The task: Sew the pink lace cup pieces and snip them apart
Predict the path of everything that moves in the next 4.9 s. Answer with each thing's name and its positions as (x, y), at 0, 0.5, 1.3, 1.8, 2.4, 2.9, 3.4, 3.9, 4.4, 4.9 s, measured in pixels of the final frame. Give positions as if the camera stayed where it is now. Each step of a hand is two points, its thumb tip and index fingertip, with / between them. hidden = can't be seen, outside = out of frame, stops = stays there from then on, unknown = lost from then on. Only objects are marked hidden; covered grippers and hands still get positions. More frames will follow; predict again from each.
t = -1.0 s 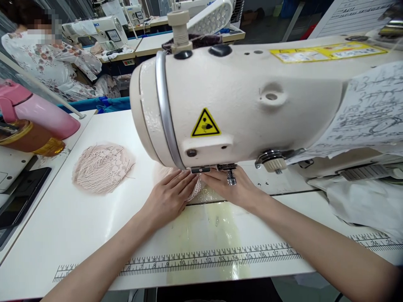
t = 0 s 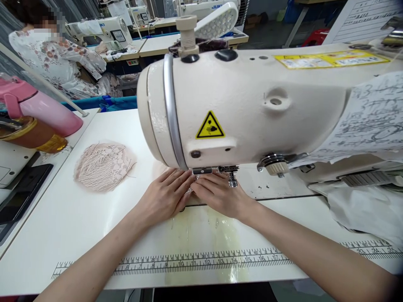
pink lace cup piece: (178, 176) (175, 175) (176, 174) (176, 173) (177, 174) (176, 172) (172, 171) stops
left hand: (189, 192)/(195, 178) (187, 192)/(199, 175) (187, 192)/(199, 178) (188, 190)/(199, 177) (191, 188)/(197, 175) (194, 188)/(199, 176) (188, 190)/(197, 182) (184, 187)/(192, 180) stops
right hand: (199, 188)/(194, 190) (200, 188)/(194, 192) (199, 191)/(193, 194) (204, 185)/(197, 192) (214, 181)/(205, 186) unknown

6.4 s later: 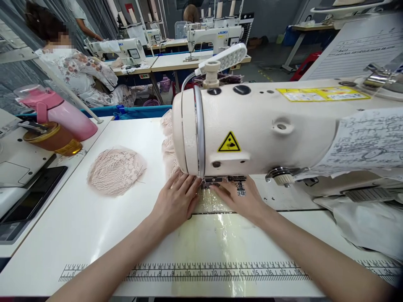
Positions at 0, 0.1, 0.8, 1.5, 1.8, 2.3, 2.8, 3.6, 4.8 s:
pink lace cup piece: (175, 167) (174, 164) (183, 160) (178, 163) (178, 163) (178, 163) hidden hidden hidden
pink lace cup piece: (116, 171) (116, 171) (116, 171) (114, 167) (117, 168) (86, 166) (196, 210) (182, 207) (182, 205)
left hand: (199, 193)/(199, 179) (199, 194)/(199, 179) (165, 157)/(169, 142) (129, 174)/(129, 171) (124, 167)/(123, 169) (72, 161)/(91, 155) (205, 220)/(205, 214) (200, 198)/(208, 183) (200, 196)/(208, 181)
right hand: (214, 186)/(210, 176) (215, 183)/(213, 177) (217, 183)/(218, 177) (216, 182)/(214, 176) (216, 183)/(213, 175) (216, 182)/(213, 176) (226, 188)/(213, 191) unknown

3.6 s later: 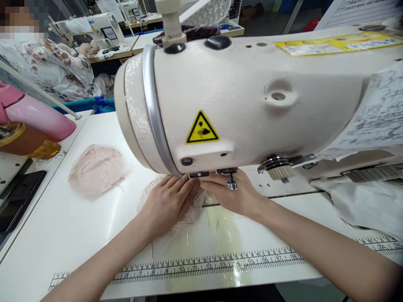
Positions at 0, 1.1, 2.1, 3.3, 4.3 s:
pink lace cup piece: (173, 204) (173, 203) (177, 209) (181, 191) (177, 192)
left hand: (191, 194)/(199, 177) (191, 192)/(199, 175) (185, 197)/(195, 181) (184, 195)/(182, 207) (174, 195)/(196, 183)

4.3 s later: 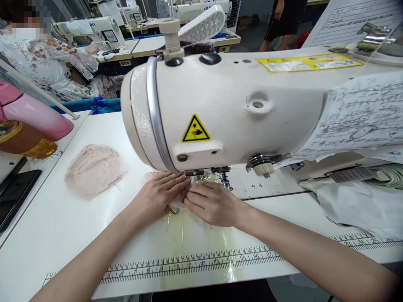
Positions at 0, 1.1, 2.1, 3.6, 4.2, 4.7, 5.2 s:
pink lace cup piece: (173, 191) (174, 188) (175, 187) (168, 186) (171, 185) (171, 182) (169, 181)
left hand: (170, 194)/(192, 182) (179, 195)/(190, 176) (184, 193)/(195, 182) (182, 196)/(188, 179) (186, 194)/(189, 178) (187, 193)/(194, 184) (184, 190)/(188, 190)
right hand: (190, 199)/(189, 201) (208, 184)/(200, 190) unknown

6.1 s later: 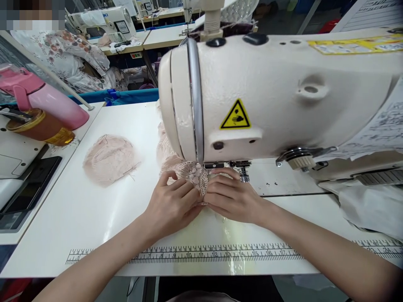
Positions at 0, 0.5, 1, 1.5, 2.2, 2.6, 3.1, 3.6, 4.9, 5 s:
pink lace cup piece: (186, 179) (186, 181) (188, 181) (188, 182) (188, 179) (187, 176) (186, 173) (184, 171) (178, 166) (179, 166)
left hand: (201, 196)/(193, 201) (198, 201)/(208, 178) (197, 201)/(209, 178) (194, 198)/(206, 177) (198, 199)/(207, 175) (198, 197)/(208, 174) (197, 193)/(209, 173) (198, 186)/(202, 184) (194, 182)/(203, 171) (194, 182)/(204, 172)
right hand: (207, 196)/(207, 200) (210, 199)/(205, 203) (206, 201)/(206, 204) (202, 204)/(205, 207) (210, 194)/(208, 198) (217, 187)/(212, 191) (222, 181)/(214, 183) (214, 186)/(207, 188) (223, 177)/(210, 176) (224, 176)/(210, 175)

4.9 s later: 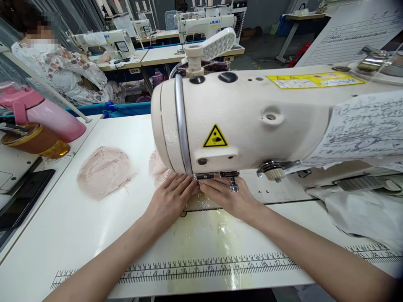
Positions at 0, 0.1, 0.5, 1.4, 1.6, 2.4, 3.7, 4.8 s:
pink lace cup piece: (103, 172) (103, 172) (103, 172) (103, 172) (103, 172) (103, 172) (99, 172) (191, 234)
left hand: (189, 192)/(198, 181) (189, 192)/(198, 181) (193, 192)/(200, 181) (197, 194)/(200, 181) (197, 194)/(200, 181) (196, 191)/(197, 178) (93, 179)/(95, 181) (188, 185)/(192, 179)

